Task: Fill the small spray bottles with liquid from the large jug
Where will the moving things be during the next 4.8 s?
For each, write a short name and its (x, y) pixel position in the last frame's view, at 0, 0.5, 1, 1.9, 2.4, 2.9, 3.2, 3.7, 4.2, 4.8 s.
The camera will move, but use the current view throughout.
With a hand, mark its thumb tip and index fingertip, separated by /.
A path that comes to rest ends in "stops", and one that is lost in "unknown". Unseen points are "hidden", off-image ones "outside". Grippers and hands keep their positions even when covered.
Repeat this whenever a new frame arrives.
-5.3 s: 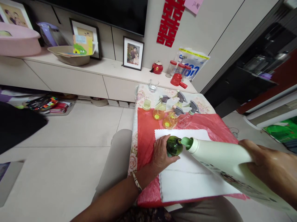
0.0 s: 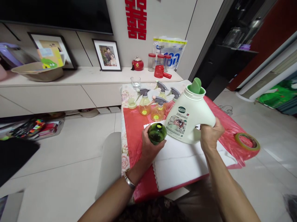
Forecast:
dark green round bottle: (157, 133) (156, 133) (151, 134) (155, 135) (160, 138) (164, 141) (166, 142) (166, 143) (166, 143) (164, 143)
dark pump head with tube: hidden hidden hidden hidden hidden hidden (235, 135) (212, 127) (176, 129) (176, 134)
left hand: (163, 140)/(150, 126) (163, 139)/(149, 126) (158, 138)/(143, 127) (162, 141)/(148, 126) (166, 146)/(155, 128) (168, 150)/(158, 131) (170, 154)/(161, 132) (170, 155)/(161, 133) (170, 156)/(162, 134) (175, 151)/(166, 129)
right hand: (202, 122)/(203, 118) (202, 132)/(212, 123) (159, 154)/(161, 140) (177, 152)/(174, 146) (204, 137)/(203, 138) (203, 136)/(204, 139) (231, 141)/(233, 142) (198, 131)/(199, 128) (170, 137)/(172, 133) (170, 143)/(172, 137)

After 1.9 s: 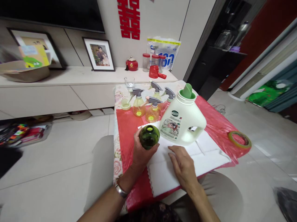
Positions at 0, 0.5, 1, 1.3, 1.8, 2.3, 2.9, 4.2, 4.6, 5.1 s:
dark green round bottle: (149, 137) (155, 140) (159, 142) (161, 144) (161, 144) (161, 145) (158, 145) stops
dark pump head with tube: hidden hidden hidden (229, 134) (206, 127) (170, 130) (171, 135) (167, 139) stops
left hand: (157, 142)/(142, 128) (161, 148)/(149, 130) (163, 152)/(153, 132) (165, 156)/(156, 134) (165, 157)/(156, 134) (165, 158)/(156, 135) (169, 153)/(160, 130) (160, 145)/(164, 136) (163, 146)/(165, 137) (160, 146)/(162, 138)
right hand: (172, 153)/(169, 148) (199, 137)/(199, 138) (198, 136)/(199, 139) (225, 140)/(227, 141) (192, 131)/(193, 128) (165, 138)/(166, 134) (165, 145)/(167, 139) (165, 145)/(164, 139) stops

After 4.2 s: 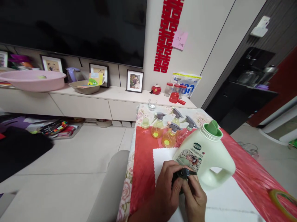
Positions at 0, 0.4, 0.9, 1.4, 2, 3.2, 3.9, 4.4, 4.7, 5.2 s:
left hand: (179, 179)/(184, 169) (181, 181)/(184, 171) (178, 180)/(182, 170) (180, 182)/(177, 171) (179, 180)/(184, 171) (179, 180)/(182, 168) (180, 181)/(180, 173) (179, 183)/(179, 171) (177, 180)/(180, 171) (172, 179)/(174, 167)

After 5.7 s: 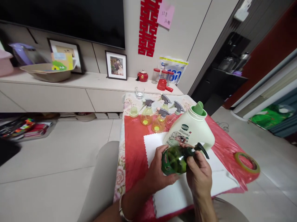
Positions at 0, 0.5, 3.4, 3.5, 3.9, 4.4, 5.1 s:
dark green round bottle: (174, 160) (176, 161) (204, 117) stops
dark pump head with tube: (194, 150) (196, 148) (211, 110) stops
right hand: (188, 156)/(187, 147) (182, 164)/(186, 146) (208, 130)/(207, 129) (214, 138)/(210, 136) (204, 154)/(204, 145) (201, 153)/(200, 145) (200, 153)/(199, 145)

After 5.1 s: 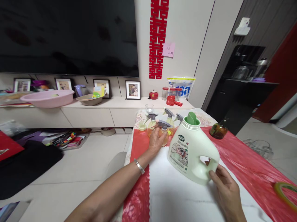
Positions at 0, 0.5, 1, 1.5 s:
yellow translucent spray bottle: (161, 137) (161, 175) (177, 187) (180, 193)
grey trigger spray head: (164, 125) (157, 154) (163, 155) (167, 160)
left hand: (165, 132)/(164, 129) (162, 164)/(161, 156) (176, 174)/(173, 156) (174, 171)/(182, 166)
right hand: (209, 171)/(209, 162) (223, 183)/(226, 173) (182, 187)/(171, 168) (175, 172)/(167, 165)

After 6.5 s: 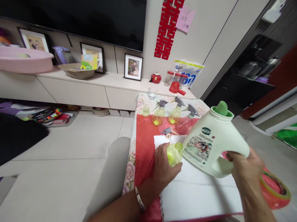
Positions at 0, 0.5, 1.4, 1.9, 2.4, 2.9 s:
large pale green detergent jug: (213, 143) (244, 164) (249, 177) (248, 176) (246, 175) (245, 174)
right hand: (228, 151)/(231, 149) (274, 167)/(269, 158) (274, 173)/(255, 157) (268, 171)/(250, 154) (263, 168)/(246, 153) (264, 170)/(247, 153)

